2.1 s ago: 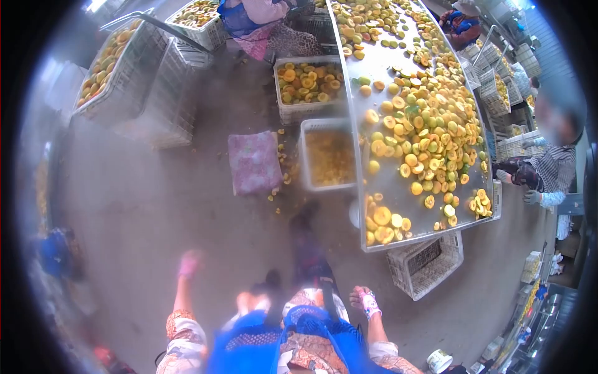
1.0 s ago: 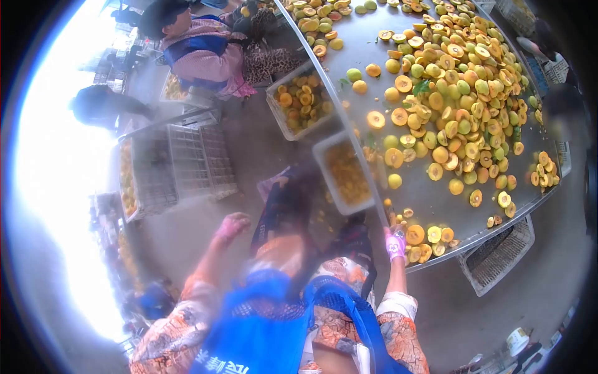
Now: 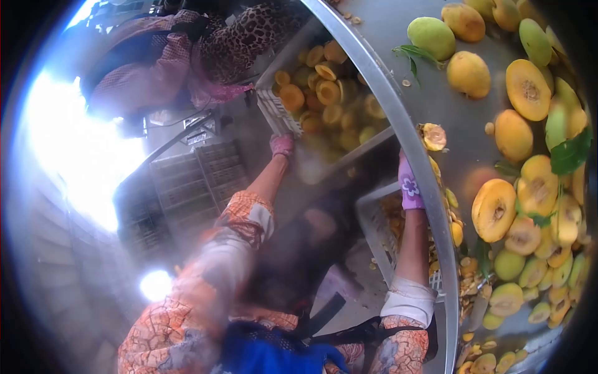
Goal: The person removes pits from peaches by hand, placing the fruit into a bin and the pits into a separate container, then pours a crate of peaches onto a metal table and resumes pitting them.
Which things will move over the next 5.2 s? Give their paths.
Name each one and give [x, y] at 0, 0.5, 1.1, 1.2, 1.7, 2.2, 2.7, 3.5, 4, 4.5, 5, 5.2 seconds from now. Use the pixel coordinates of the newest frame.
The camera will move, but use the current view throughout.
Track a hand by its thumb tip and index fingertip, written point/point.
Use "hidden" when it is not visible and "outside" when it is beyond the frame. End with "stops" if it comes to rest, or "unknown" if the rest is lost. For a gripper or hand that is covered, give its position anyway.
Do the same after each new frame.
white plastic crate of pitted peach halves: [322, 98] [326, 98] [341, 91] [345, 90] [334, 108] [318, 108] [338, 106] [332, 108] stops
left hand: [291, 141]/[288, 139] [291, 126]/[290, 125] [294, 133]/[297, 129] [294, 134]/[297, 130] [277, 141]/[282, 137] [263, 143]/[262, 138] [296, 55]/[291, 50] [288, 61]/[284, 55] [314, 124]/[313, 103] [288, 178]/[294, 165] [496, 317]/[528, 298] [503, 300]/[529, 277]
right hand: [390, 162]/[399, 158] [374, 98]/[384, 93] [437, 102]/[450, 100] [447, 98]/[460, 100] [414, 118]/[428, 131] [388, 128]/[417, 127] [365, 114]/[379, 113] [364, 113]/[379, 113] [372, 185]/[389, 177] [422, 332]/[440, 336] [456, 330]/[472, 337] [464, 330]/[477, 335]

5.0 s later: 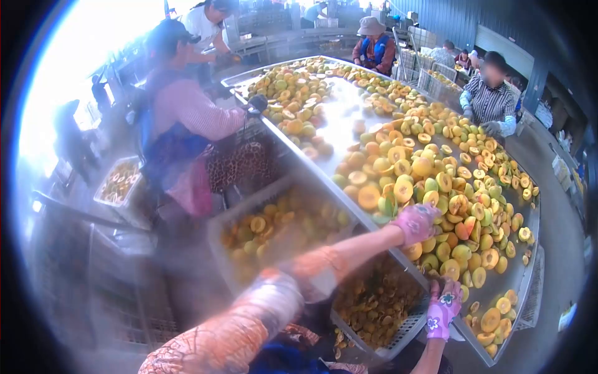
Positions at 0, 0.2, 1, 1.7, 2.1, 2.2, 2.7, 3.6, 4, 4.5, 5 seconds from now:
wooden-handled pitting knife: [433, 279] [433, 279] [482, 289] [457, 287] [450, 285] [442, 284] [438, 283] [418, 308] [406, 306] [400, 308] [395, 315]
yellow peach half: hidden [422, 225] [415, 234] [448, 284] [435, 292] [431, 293] [428, 297] [407, 283] [421, 291] [421, 296] [419, 304]
left hand: [434, 231]/[436, 214] [434, 239]/[435, 224] [427, 251]/[435, 225] [444, 287]/[457, 255] [442, 278]/[445, 284] [438, 288]/[440, 282] [434, 303]/[437, 284] [414, 259]/[422, 266] [425, 273]/[428, 278] [430, 282]/[429, 289] [433, 293]/[430, 293]
right hand: [435, 284]/[447, 278] [440, 286]/[450, 279] [480, 299]/[479, 289] [445, 295]/[444, 287] [433, 297]/[438, 284] [428, 295]/[435, 285] [423, 296]/[427, 283] [405, 318]/[425, 305] [390, 317]/[405, 300] [390, 316]/[412, 297] [385, 325]/[404, 301]

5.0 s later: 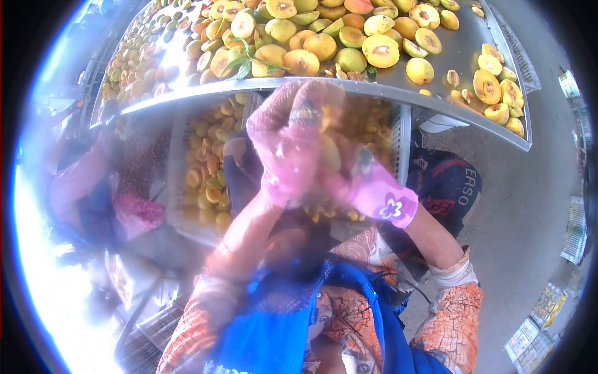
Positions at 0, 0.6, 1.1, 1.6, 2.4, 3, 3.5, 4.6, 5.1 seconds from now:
wooden-handled pitting knife: [329, 151] [340, 147] [340, 151] [364, 177] [340, 148] [325, 132] [323, 142] [324, 146] [330, 148]
yellow peach half: [324, 122] [337, 119] [322, 119] hidden hidden hidden hidden hidden hidden
yellow peach half: [380, 50] [380, 50] [380, 50] [380, 50] [302, 32] [290, 103] [305, 112] [311, 112] [335, 110]
left hand: [325, 90]/[333, 93] [333, 92]/[348, 103] [283, 71]/[328, 96] [189, 118]/[180, 113] [289, 15]/[302, 14] [245, 85]/[290, 77] [278, 79]/[310, 90] [290, 91]/[314, 94] [327, 87]/[339, 97]
right hand: [315, 178]/[322, 127] [355, 170]/[326, 167] [358, 163]/[336, 169] [361, 183]/[361, 184] [340, 172]/[343, 152] [328, 161]/[313, 139] [318, 164]/[321, 125] [323, 174]/[326, 165] [330, 155]/[313, 167]

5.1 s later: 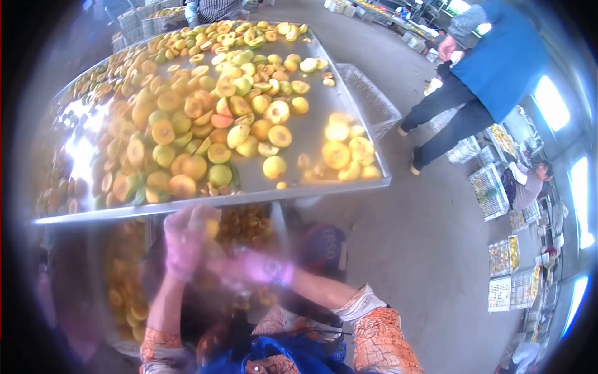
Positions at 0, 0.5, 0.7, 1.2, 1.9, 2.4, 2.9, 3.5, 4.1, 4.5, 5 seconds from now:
wooden-handled pitting knife: [217, 254] [210, 255] [208, 257] [210, 265] [235, 255] [226, 260] [223, 257] [218, 248] [212, 261] [216, 269] [217, 267]
yellow peach half: [211, 227] [205, 236] [196, 243] [174, 266] hidden hidden hidden hidden hidden hidden hidden
yellow peach half: [182, 187] [182, 187] [182, 187] [182, 187] [182, 187] [182, 179] [201, 234] [196, 236] [197, 247] [200, 251] [205, 255]
left hand: [201, 212]/[212, 216] [196, 219]/[216, 220] [181, 228]/[210, 228] [173, 247]/[189, 251] [94, 260]/[85, 256] [183, 178]/[176, 169] [181, 226]/[194, 212] [165, 222]/[190, 217] [177, 228]/[203, 238] [182, 240]/[207, 239] [204, 248]/[215, 245]
right hand: [217, 260]/[209, 271] [218, 259]/[220, 271] [216, 263]/[220, 276] [228, 277]/[221, 272] [237, 274]/[235, 253] [232, 273]/[229, 253] [224, 235]/[215, 237] [223, 267]/[209, 251] [215, 279]/[205, 250] [220, 287]/[214, 288] [219, 279]/[219, 286]

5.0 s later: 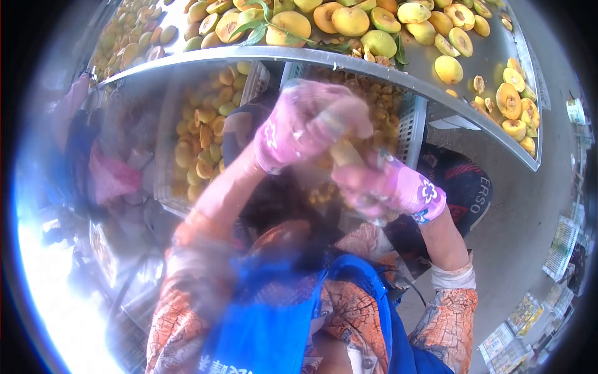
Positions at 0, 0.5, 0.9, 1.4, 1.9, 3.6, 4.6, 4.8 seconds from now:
wooden-handled pitting knife: [345, 154] [379, 154] [364, 164] [336, 164] [344, 130] [339, 155] [340, 114] [352, 150]
yellow peach half: [340, 131] [298, 104] hidden hidden hidden hidden hidden hidden
yellow peach half: [350, 22] [350, 22] [350, 22] [359, 22] [286, 68] [340, 124] [212, 95] hidden
left hand: [354, 120]/[360, 123] [260, 62]/[295, 73] [170, 107]/[164, 103] [356, 21]/[374, 11] [257, 45]/[291, 33] [332, 77]/[351, 112] [168, 71]/[190, 67] [167, 89]/[157, 85]
right hand: [341, 173]/[332, 180] [380, 168]/[353, 164] [363, 180]/[362, 167] [346, 177]/[355, 167] [333, 168]/[325, 136] [345, 197]/[329, 183] [339, 147]/[330, 157] [362, 162]/[365, 150]

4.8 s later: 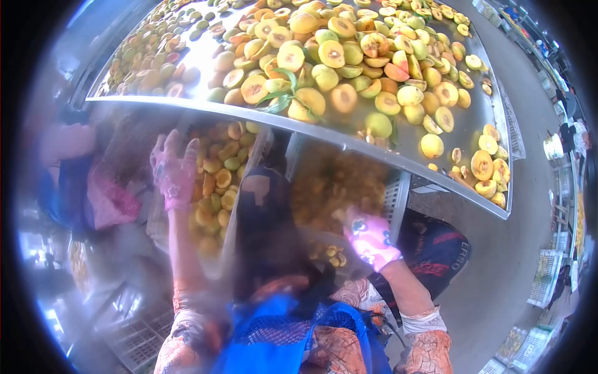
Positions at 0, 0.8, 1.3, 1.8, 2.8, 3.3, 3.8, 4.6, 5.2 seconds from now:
wooden-handled pitting knife: [346, 215] [379, 187] [352, 199] [344, 209] [349, 230] [347, 216] [361, 232] [336, 211] [357, 201]
yellow peach half: [344, 97] [360, 129] [326, 181] [341, 193] [348, 208] [346, 187] [182, 168] hidden hidden
yellow peach half: hidden hidden hidden hidden hidden hidden hidden [347, 72] [336, 175]
left hand: [198, 136]/[186, 129] [374, 142]/[375, 118] [292, 143]/[329, 149] [332, 152]/[351, 180] [335, 182]/[357, 192] [326, 142]/[360, 171] [178, 159]/[181, 157] [346, 83]/[343, 61] [325, 153]/[342, 143]
right hand: [354, 225]/[357, 215] [361, 199]/[358, 194] [344, 214]/[359, 189] [349, 232]/[331, 217] [345, 248]/[340, 251] [352, 234]/[351, 247] [354, 240]/[353, 230] [334, 233]/[343, 206] [347, 231]/[334, 217]

